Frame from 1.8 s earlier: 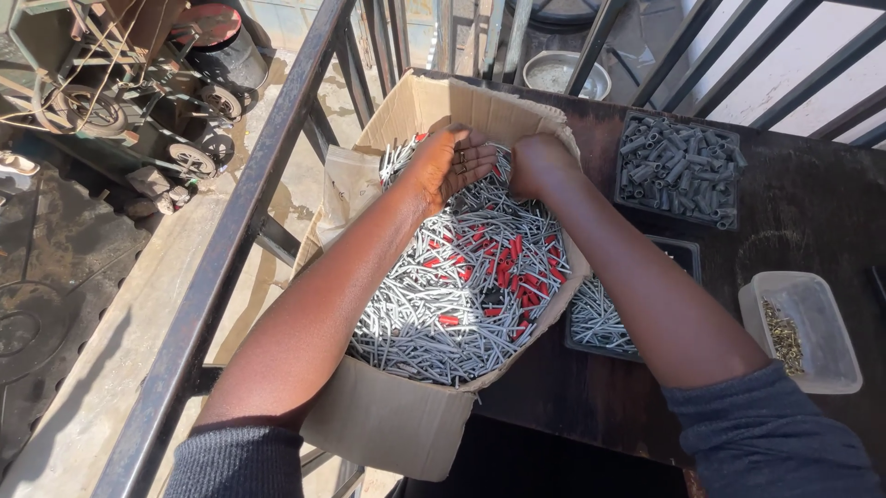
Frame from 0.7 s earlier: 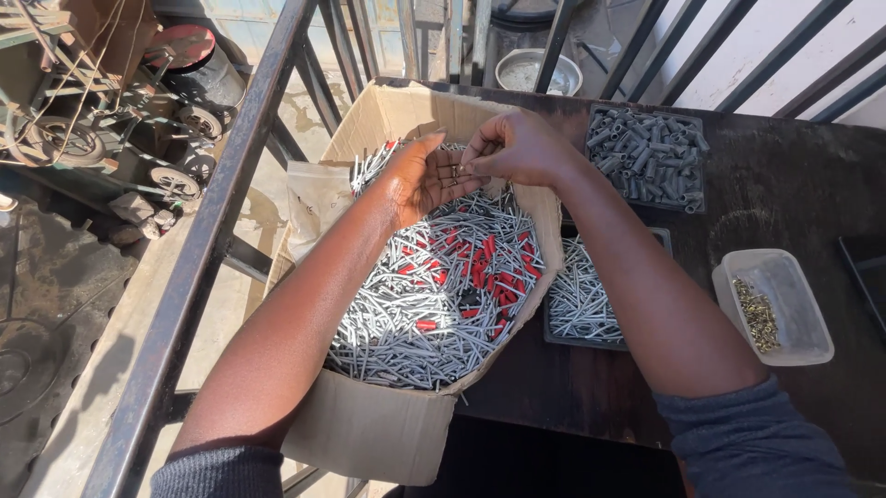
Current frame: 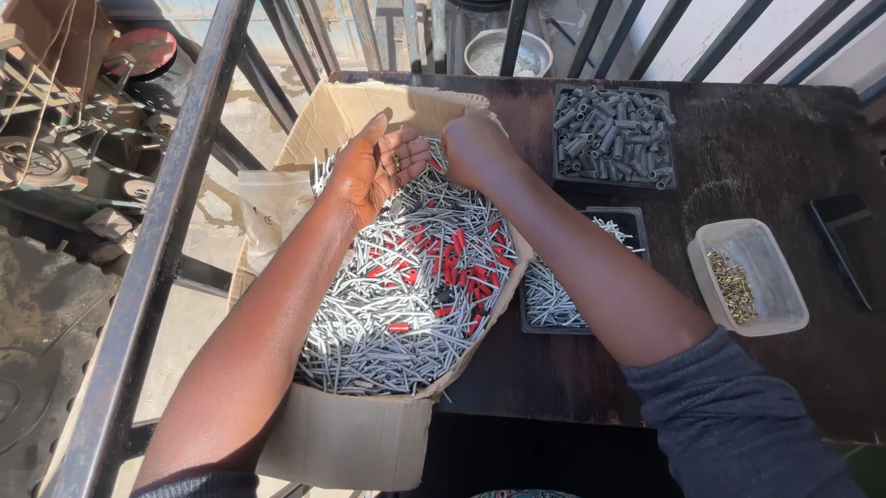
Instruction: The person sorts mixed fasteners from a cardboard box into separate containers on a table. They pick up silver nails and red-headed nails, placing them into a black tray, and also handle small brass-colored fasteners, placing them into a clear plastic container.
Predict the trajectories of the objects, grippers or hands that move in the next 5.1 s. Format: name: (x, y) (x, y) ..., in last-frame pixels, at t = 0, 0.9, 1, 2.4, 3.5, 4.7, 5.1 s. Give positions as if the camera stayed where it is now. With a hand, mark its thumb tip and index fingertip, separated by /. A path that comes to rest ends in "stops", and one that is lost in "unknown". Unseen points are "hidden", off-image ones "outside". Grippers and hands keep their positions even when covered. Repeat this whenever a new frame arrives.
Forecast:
right hand: (455, 158)/(452, 162) (451, 174)/(449, 175) (452, 172)/(450, 175) (459, 175)/(451, 178) stops

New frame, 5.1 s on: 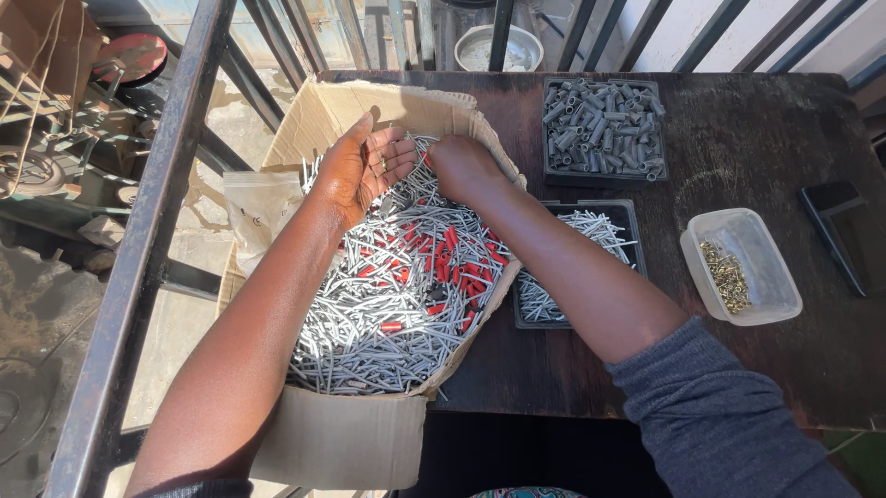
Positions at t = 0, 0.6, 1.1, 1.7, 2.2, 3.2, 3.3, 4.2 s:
left hand: (369, 109)/(403, 131) (370, 112)/(405, 133) (371, 110)/(404, 130) (369, 105)/(404, 127) (367, 111)/(403, 131) (369, 109)/(404, 129) (369, 108)/(405, 129) (388, 116)/(417, 142)
right hand: (448, 173)/(447, 175) (448, 173)/(446, 174) (448, 174)/(447, 176) (448, 171)/(447, 175) (449, 175)/(448, 181) (453, 177)/(453, 177) (452, 175)/(453, 175) (441, 154)/(434, 151)

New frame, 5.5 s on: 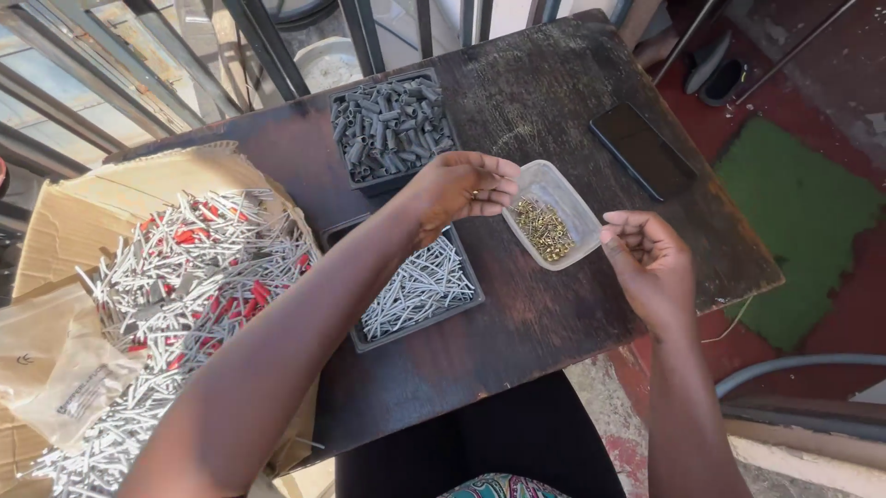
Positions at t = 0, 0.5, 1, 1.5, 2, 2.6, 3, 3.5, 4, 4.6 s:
left hand: (499, 178)/(517, 171) (554, 182)/(561, 187) (458, 195)/(486, 166) (165, 242)/(211, 219) (271, 203)/(269, 210) (274, 212)/(282, 203) (270, 215)/(275, 214) (277, 212)/(281, 214) (276, 212)/(285, 219) (237, 223)/(235, 221)
right hand: (605, 236)/(611, 217) (615, 241)/(619, 227) (595, 242)/(604, 214) (479, 262)/(474, 256) (381, 329)/(373, 316) (388, 324)/(378, 312) (393, 326)/(384, 315) (394, 334)/(384, 320) (400, 339)/(388, 323) (374, 314)/(366, 305)

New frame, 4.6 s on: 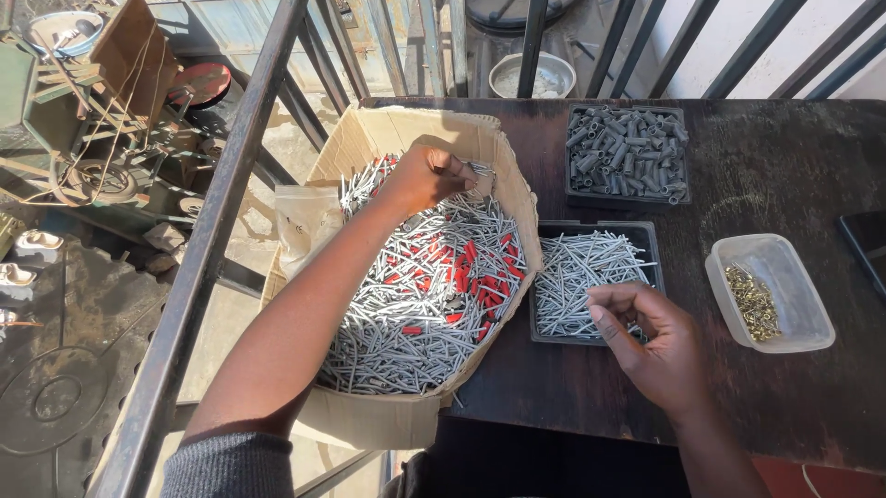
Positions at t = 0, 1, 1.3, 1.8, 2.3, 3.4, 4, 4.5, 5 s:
left hand: (476, 185)/(474, 182) (403, 139)/(414, 152) (396, 127)/(435, 146) (385, 122)/(441, 149) (377, 124)/(429, 145) (381, 124)/(411, 145) (410, 136)/(431, 158) (409, 134)/(420, 157) (401, 130)/(425, 151)
right hand: (596, 309)/(589, 298) (488, 175)/(486, 178) (478, 183)/(480, 182) (480, 180)/(483, 181) (484, 179)/(483, 183) (424, 211)/(422, 209) (434, 146)/(428, 142) (486, 182)/(486, 173) (468, 176)/(474, 176)

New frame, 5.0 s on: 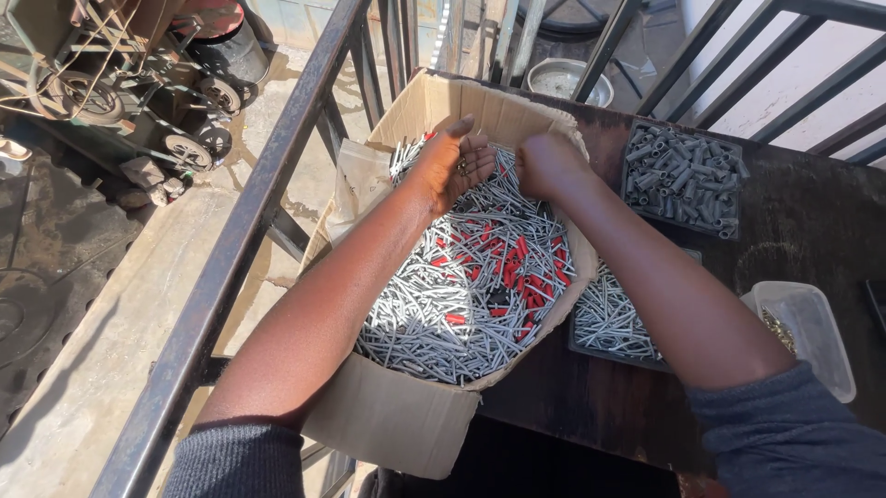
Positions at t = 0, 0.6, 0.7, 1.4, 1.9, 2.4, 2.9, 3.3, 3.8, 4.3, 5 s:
handful of small brass fasteners: (464, 166) (466, 167) (467, 167) (470, 168) (473, 172) (473, 172) (473, 172) (473, 172) (482, 186) (519, 183) hidden
left hand: (472, 111)/(487, 139) (484, 119)/(493, 141) (482, 118)/(491, 139) (478, 118)/(493, 142) (483, 126)/(503, 147) (482, 125)/(498, 139) (441, 98)/(461, 110) (484, 122)/(499, 147) (504, 154)/(509, 174) (529, 169)/(552, 173) outside/(850, 326)
right hand: (521, 174)/(524, 174) (531, 179)/(533, 176) (530, 174)/(532, 175) (531, 177)/(531, 179) (492, 136)/(491, 126) (531, 173)/(531, 175) (535, 175)/(535, 179) (535, 165)/(531, 161) (584, 204)/(578, 175) (846, 374)/(849, 351) outside

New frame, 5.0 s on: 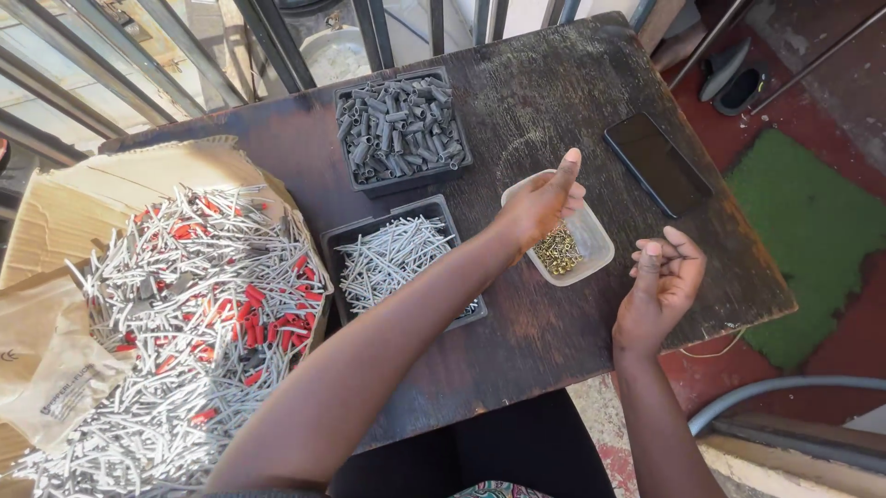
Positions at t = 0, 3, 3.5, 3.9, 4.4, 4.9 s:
left hand: (577, 153)/(583, 192) (242, 218)/(251, 193) (241, 214)/(252, 194) (248, 202)/(256, 192) (240, 212)/(252, 202) (234, 214)/(251, 209)

